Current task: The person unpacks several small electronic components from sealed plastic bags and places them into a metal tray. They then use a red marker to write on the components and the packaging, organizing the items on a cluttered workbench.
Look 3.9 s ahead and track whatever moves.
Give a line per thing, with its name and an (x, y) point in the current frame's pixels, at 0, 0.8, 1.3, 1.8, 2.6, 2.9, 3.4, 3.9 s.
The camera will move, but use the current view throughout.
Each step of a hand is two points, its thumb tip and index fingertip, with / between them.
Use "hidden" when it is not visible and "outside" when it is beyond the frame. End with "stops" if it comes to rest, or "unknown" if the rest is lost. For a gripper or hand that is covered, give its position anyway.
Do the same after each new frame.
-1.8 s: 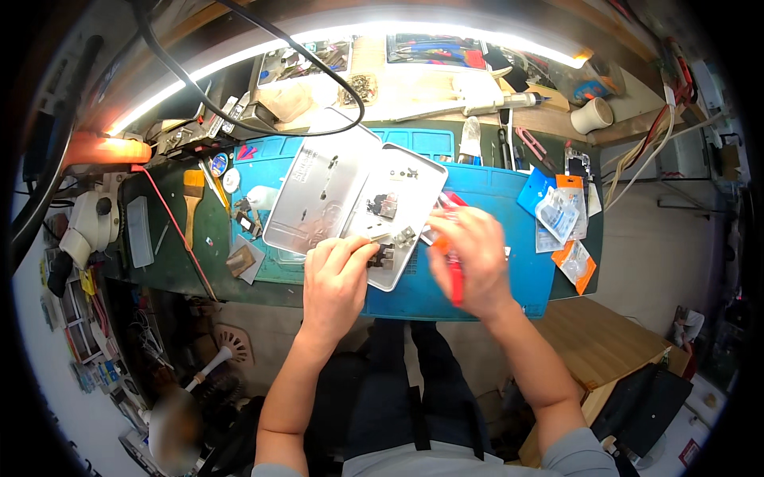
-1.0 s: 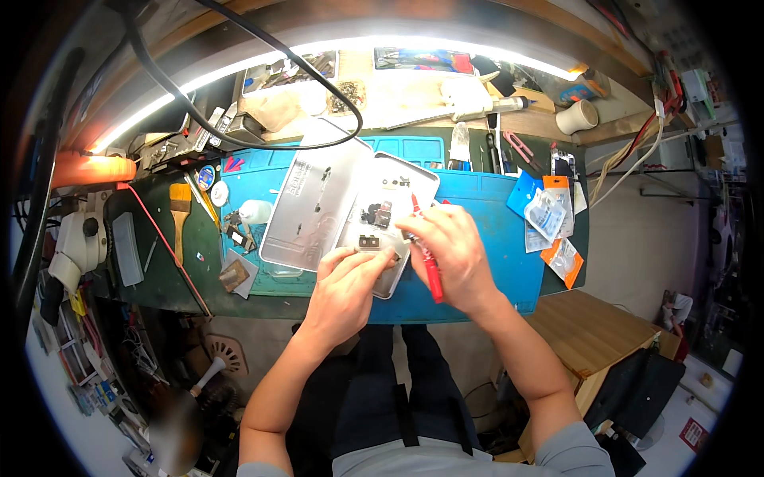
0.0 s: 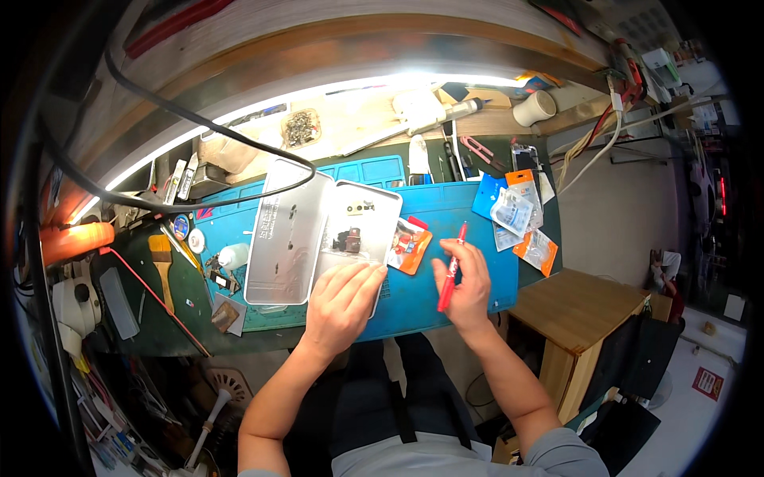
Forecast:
red marker pen: (451, 274) (511, 325) (532, 304) (498, 353) (503, 345) (499, 347) (500, 352) (508, 346)
orange-topped packet with yellow label: (408, 246) (486, 332) (530, 318) (505, 362) (497, 354) (491, 350) (491, 352) (486, 363)
left hand: (364, 285)/(376, 264) (433, 313)/(429, 293) (462, 325)/(463, 318) (472, 333)/(471, 332) (463, 326)/(465, 323) (464, 328)/(466, 323) (468, 326)/(467, 326) (470, 340)/(466, 340)
right hand: (435, 261)/(446, 246) (498, 312)/(508, 304) (519, 289)/(527, 277) (484, 348)/(486, 334) (478, 338)/(493, 323) (475, 339)/(491, 324) (481, 340)/(493, 329) (482, 342)/(495, 328)

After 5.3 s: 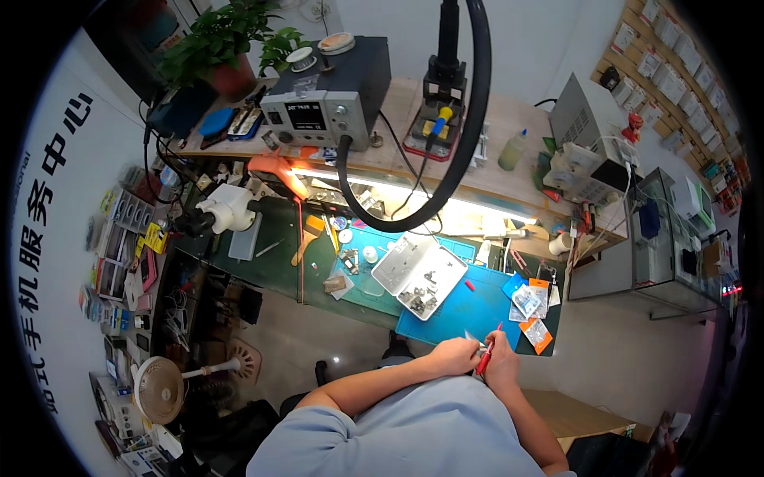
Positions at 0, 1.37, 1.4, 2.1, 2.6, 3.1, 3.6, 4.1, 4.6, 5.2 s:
red marker pen: (487, 353) (529, 350) (529, 351) (533, 353) (533, 352) (537, 351) (535, 350) (534, 350) (536, 353) (529, 356)
orange-topped packet with yellow label: (475, 345) (501, 328) (500, 328) (505, 328) (506, 328) (512, 327) (508, 329) (507, 333) (504, 338) (502, 337)
left hand: (479, 354)/(472, 353) (485, 345)/(489, 316) (486, 346)/(491, 316) (489, 343)/(495, 308) (490, 343)/(496, 299) (487, 326)/(489, 310) (481, 317)/(483, 318) (481, 328)/(482, 323) (476, 327)/(474, 327) (477, 325)/(477, 314)
right hand: (486, 349)/(492, 338) (522, 334)/(532, 329) (523, 334)/(533, 329) (527, 333)/(536, 332) (526, 333)/(534, 332) (531, 332)/(538, 331) (529, 333)/(536, 331) (527, 334)/(534, 332) (529, 339)/(534, 335) (525, 342)/(531, 337)

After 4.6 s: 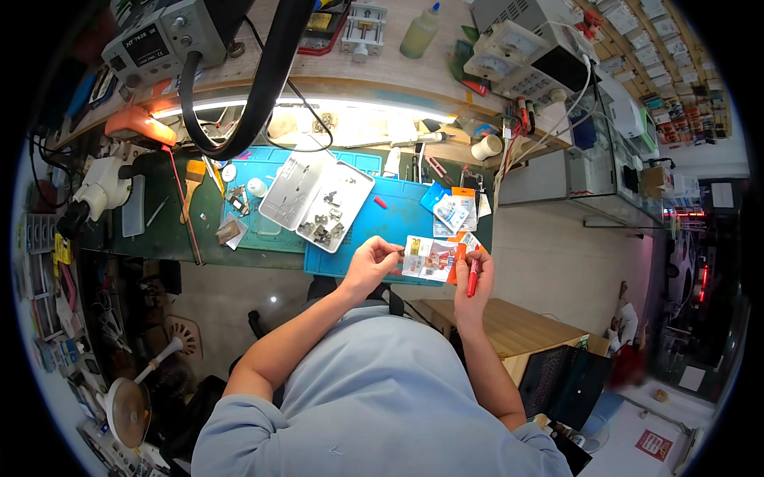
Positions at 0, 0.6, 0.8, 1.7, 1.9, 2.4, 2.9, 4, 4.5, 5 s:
red marker pen: (473, 277) (465, 280) (466, 282) (422, 268) (420, 274) (400, 296) (412, 277) (413, 287) (433, 282) (431, 245)
orange-topped packet with yellow label: (432, 260) (429, 260) (436, 257) (432, 217) stops
small dark electronic component: hidden (398, 245) (400, 244) (393, 257) (389, 257) (381, 272) (389, 265) (336, 203) (352, 195) hidden
left hand: (396, 253)/(394, 252) (397, 250)/(394, 237) (395, 250)/(390, 236) (384, 258)/(381, 246) (384, 265)/(381, 247) (373, 271)/(380, 267) (382, 264)/(383, 253) (334, 209)/(329, 191) (349, 202)/(353, 185) (390, 252)/(392, 236)
right hand: (462, 261)/(468, 256) (458, 264)/(464, 257) (461, 265)/(467, 257) (403, 258)/(409, 251) (399, 262)/(408, 254) (389, 282)/(396, 276) (401, 266)/(407, 259) (401, 275)/(408, 271) (422, 271)/(432, 264) (426, 235)/(434, 227)

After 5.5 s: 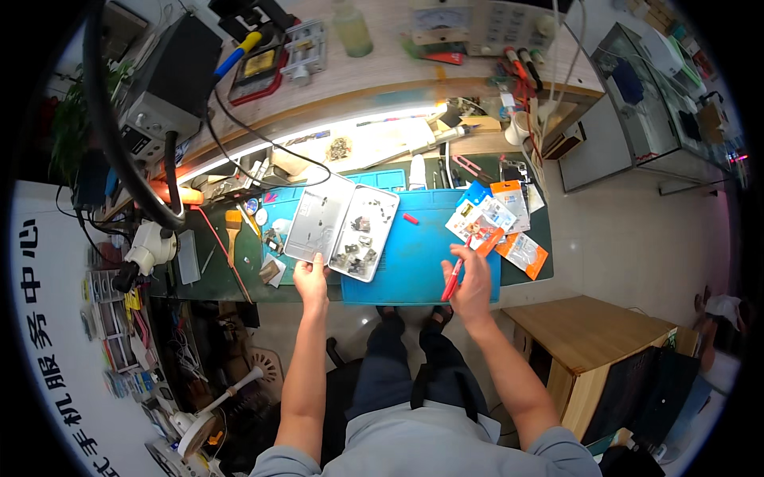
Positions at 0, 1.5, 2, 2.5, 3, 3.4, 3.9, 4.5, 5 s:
red marker pen: (455, 273) (420, 281) (378, 326) (397, 321) (387, 340) (413, 374) (566, 423) hidden hidden
red marker cap: (411, 219) hidden hidden (374, 305) (367, 338) (394, 366) hidden hidden hidden
hinged metal tin: (341, 227) (361, 238) (351, 237) stops
left hand: (317, 254)/(317, 252) (340, 269)/(335, 262) (362, 307)/(372, 297) (362, 324)/(361, 310) (365, 347)/(363, 340) (406, 377)/(398, 367) (463, 362)/(468, 358) (445, 364)/(449, 344) (429, 282)/(419, 254)
right hand: (446, 264)/(456, 252) (403, 272)/(408, 262) (368, 313)/(365, 298) (371, 318)/(375, 317) (380, 330)/(375, 336) (441, 358)/(429, 369) (553, 433)/(549, 427) (589, 442)/(590, 444) (517, 252)/(536, 232)

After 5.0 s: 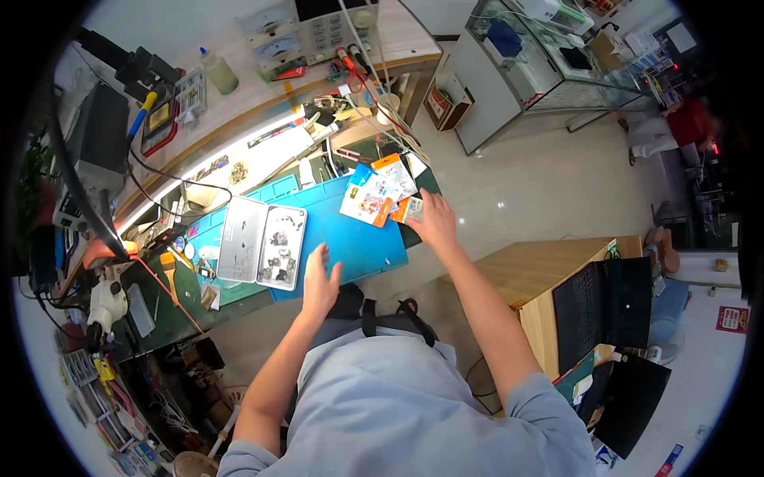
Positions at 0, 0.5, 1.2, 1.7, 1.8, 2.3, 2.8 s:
orange-topped packet with yellow label: (365, 206) (369, 214) (374, 220) (364, 213) (364, 212) (395, 216) (434, 267)
orange and white packet: (409, 210) (427, 208) (374, 207) (381, 219) (382, 221) (390, 234) (425, 288)
bunch of blue and orange packets: (384, 181) (384, 181) (366, 202) (370, 196) (370, 197) (374, 218) (416, 262)
left hand: (339, 265)/(323, 243) (359, 212)/(351, 190) (363, 224)/(344, 187) (354, 223)/(345, 217) (354, 222)/(345, 219) (366, 212)/(367, 213) (415, 264)/(417, 258)
right hand: (412, 216)/(424, 193) (425, 211)/(434, 205) (378, 219)/(384, 207) (371, 223)/(382, 205) (369, 220)/(381, 204) (396, 230)/(404, 220) (439, 282)/(433, 283)

